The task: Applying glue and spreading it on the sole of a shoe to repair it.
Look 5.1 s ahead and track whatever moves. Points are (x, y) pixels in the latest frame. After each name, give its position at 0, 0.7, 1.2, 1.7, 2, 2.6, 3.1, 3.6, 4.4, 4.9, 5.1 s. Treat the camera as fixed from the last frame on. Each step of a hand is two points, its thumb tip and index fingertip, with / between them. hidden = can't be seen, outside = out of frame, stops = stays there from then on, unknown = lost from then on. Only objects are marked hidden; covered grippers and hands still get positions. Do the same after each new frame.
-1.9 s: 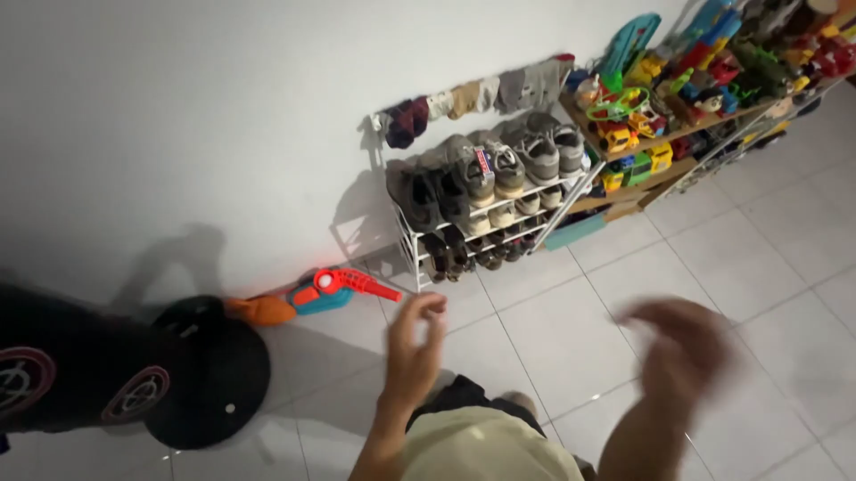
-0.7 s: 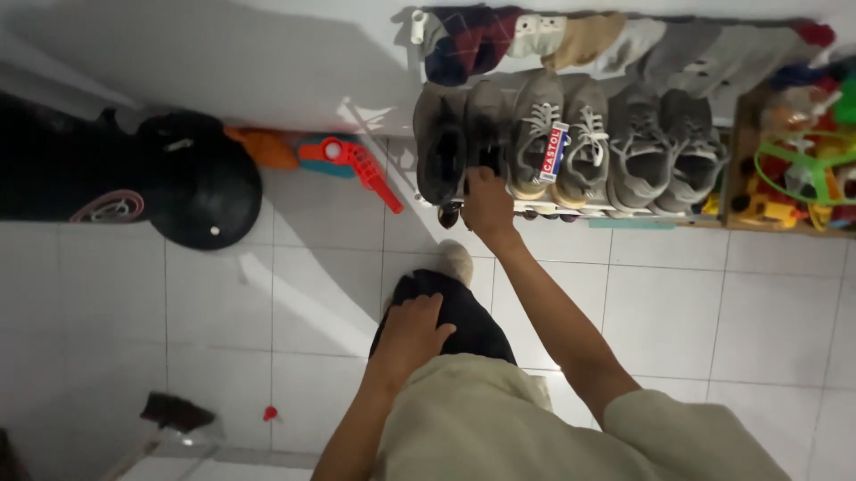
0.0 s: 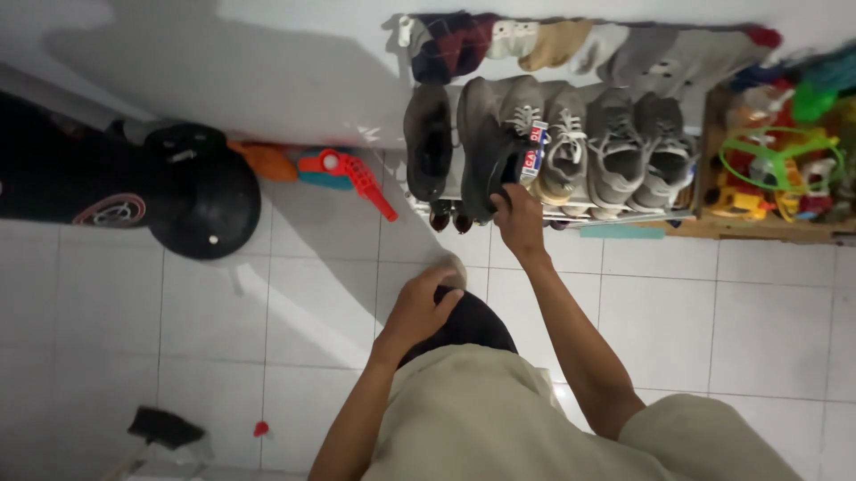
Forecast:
black sneaker: (490, 147) (653, 324) outside outside outside outside outside outside (638, 385) (475, 278) (443, 240)
left hand: (459, 292)/(453, 273) (572, 289)/(571, 232) (826, 459)/(825, 325) outside outside outside outside (838, 437)/outside (599, 357)/(585, 321) (455, 272)/(468, 260) (426, 235)/(435, 226)
right hand: (495, 196)/(501, 192) (685, 364)/(657, 327) outside outside outside outside outside outside (650, 379)/(637, 365) (512, 262)/(511, 265) (517, 151)/(536, 155)

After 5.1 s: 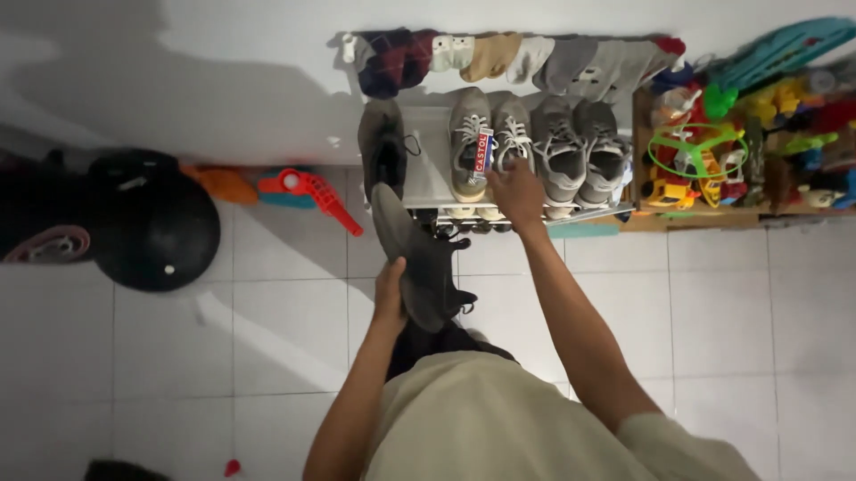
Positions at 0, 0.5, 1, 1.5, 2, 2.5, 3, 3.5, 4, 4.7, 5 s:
black sneaker: (419, 262) (480, 177) (524, 146) (529, 165) stops
Castol glue box: (481, 155) (550, 182) (601, 319) (731, 310) outside outside outside outside outside outside outside
left hand: (403, 258)/(411, 249) (468, 169)/(467, 175) (516, 122)/(491, 140) (575, 192)/(565, 180) outside outside outside outside outside outside outside
right hand: (484, 176)/(501, 179) (538, 195)/(546, 199) (597, 321)/(593, 325) (711, 323)/(704, 312) outside/(822, 395) outside outside outside outside outside outside

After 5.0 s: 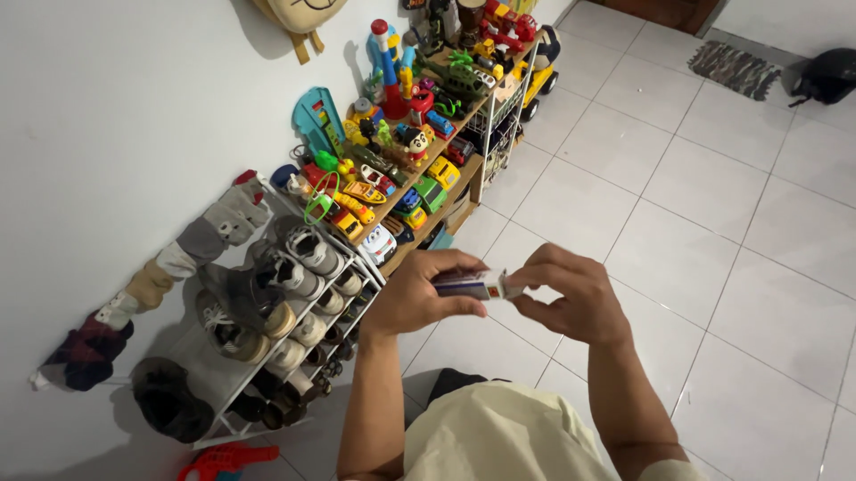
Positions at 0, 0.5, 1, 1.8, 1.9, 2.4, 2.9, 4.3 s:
Castol glue box: (471, 285) (458, 269) (451, 263) (445, 263) (447, 269) (453, 316) (435, 322) (403, 312)
left hand: (487, 322)/(483, 280) (482, 302)/(476, 252) (480, 289)/(460, 243) (465, 286)/(451, 248) (463, 289)/(450, 252) (432, 323)/(433, 315) (429, 326)/(422, 317) (418, 321)/(401, 299)
right hand: (510, 306)/(504, 287) (502, 276)/(509, 283) (496, 267)/(495, 240) (483, 282)/(483, 267) (486, 275)/(476, 268) (448, 318)/(433, 311) (441, 318)/(435, 320) (473, 286)/(476, 288)

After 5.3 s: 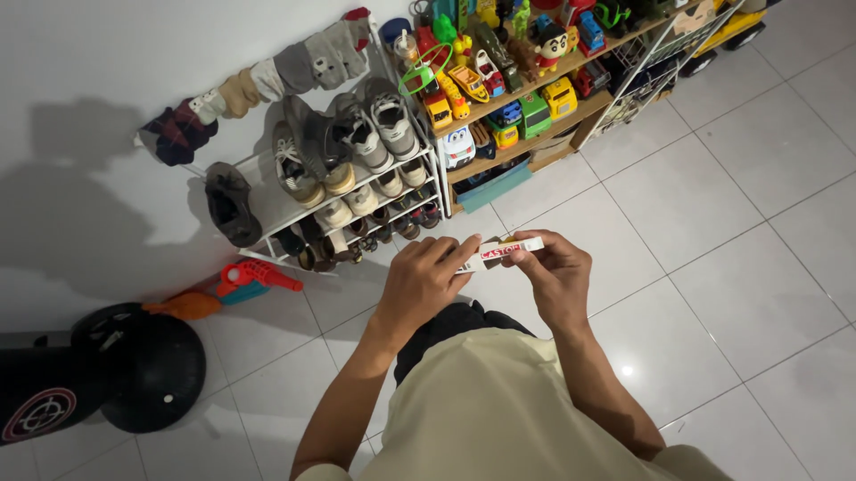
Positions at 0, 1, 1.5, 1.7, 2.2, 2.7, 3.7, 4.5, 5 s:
Castol glue box: (467, 263) (464, 204) (475, 137) (475, 113) (473, 87) (475, 79) stops
glue tube with red cap: (508, 249) (541, 170) (537, 84) (530, 80) (530, 75) (527, 81) (556, 89) stops
small yellow glue spatula: (510, 239) (492, 177) (497, 71) (497, 73) (499, 57) (496, 63) (483, 88) (474, 87) (466, 84)
left hand: (470, 276)/(479, 236) (481, 212)/(469, 181) (485, 134)/(478, 135) (478, 109)/(479, 112) (484, 97)/(473, 83) (490, 89)/(486, 87) (472, 112)/(476, 115) (472, 126)/(475, 128) (470, 132)/(473, 134)
right hand: (512, 252)/(513, 235) (559, 162)/(556, 159) (553, 76)/(550, 78) (547, 74)/(543, 78) (550, 72)/(541, 77) (545, 78)/(536, 82) (574, 86)/(566, 91) stops

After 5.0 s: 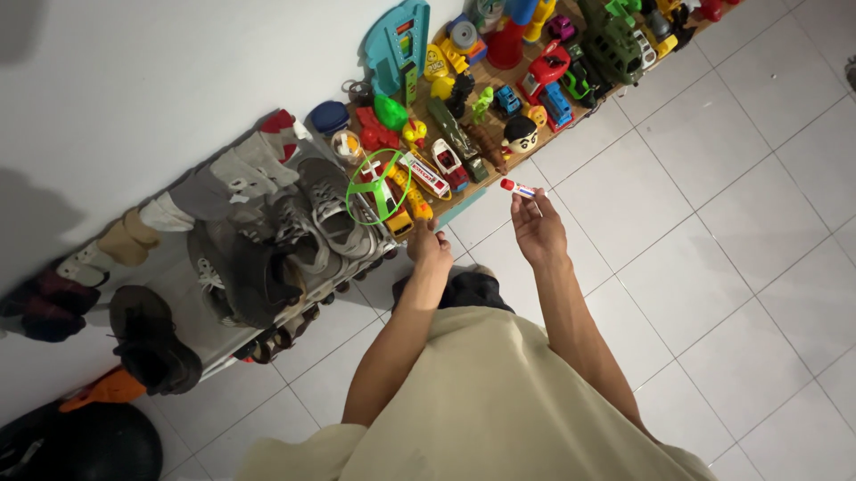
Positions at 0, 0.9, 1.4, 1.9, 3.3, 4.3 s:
Castol glue box: (425, 175) (425, 175) (425, 175) (425, 175) (425, 175) (467, 207)
glue tube with red cap: (522, 190) (524, 185) (563, 232) (654, 370) (319, 448) (349, 420)
left hand: (420, 217)/(423, 216) (482, 197)/(482, 195) (568, 245)/(572, 222) (615, 390)/(615, 368) (340, 473)/(337, 447) (372, 392)/(387, 411)
right hand: (542, 189)/(531, 191) (543, 189)/(533, 186) (564, 210)/(549, 207) (687, 361)/(686, 338) (409, 263)/(419, 253) (475, 214)/(479, 192)

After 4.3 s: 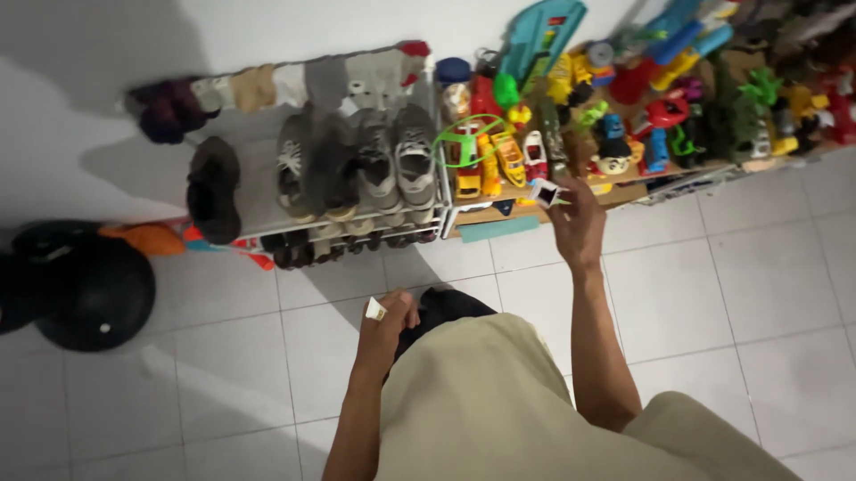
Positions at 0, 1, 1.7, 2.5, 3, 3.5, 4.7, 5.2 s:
Castol glue box: (547, 192) (489, 205) (444, 276) (429, 185) (460, 176) (479, 199) (450, 279) (532, 145)
glue tube with red cap: (376, 310) (436, 189) (414, 171) (388, 151) (407, 140) (421, 171) (350, 283) (363, 295)
left hand: (407, 295)/(409, 320) (487, 191)/(495, 174) (459, 265)/(422, 223) (407, 153)/(427, 158) (426, 143)/(444, 129) (443, 171)/(463, 154) (350, 274)/(359, 275) (330, 275)/(361, 293)
right hand: (554, 199)/(567, 181) (532, 225)/(536, 193) (449, 254)/(435, 246) (428, 274)/(442, 221) (488, 242)/(518, 189) (521, 234)/(533, 233) (450, 273)/(468, 253) (531, 160)/(539, 145)

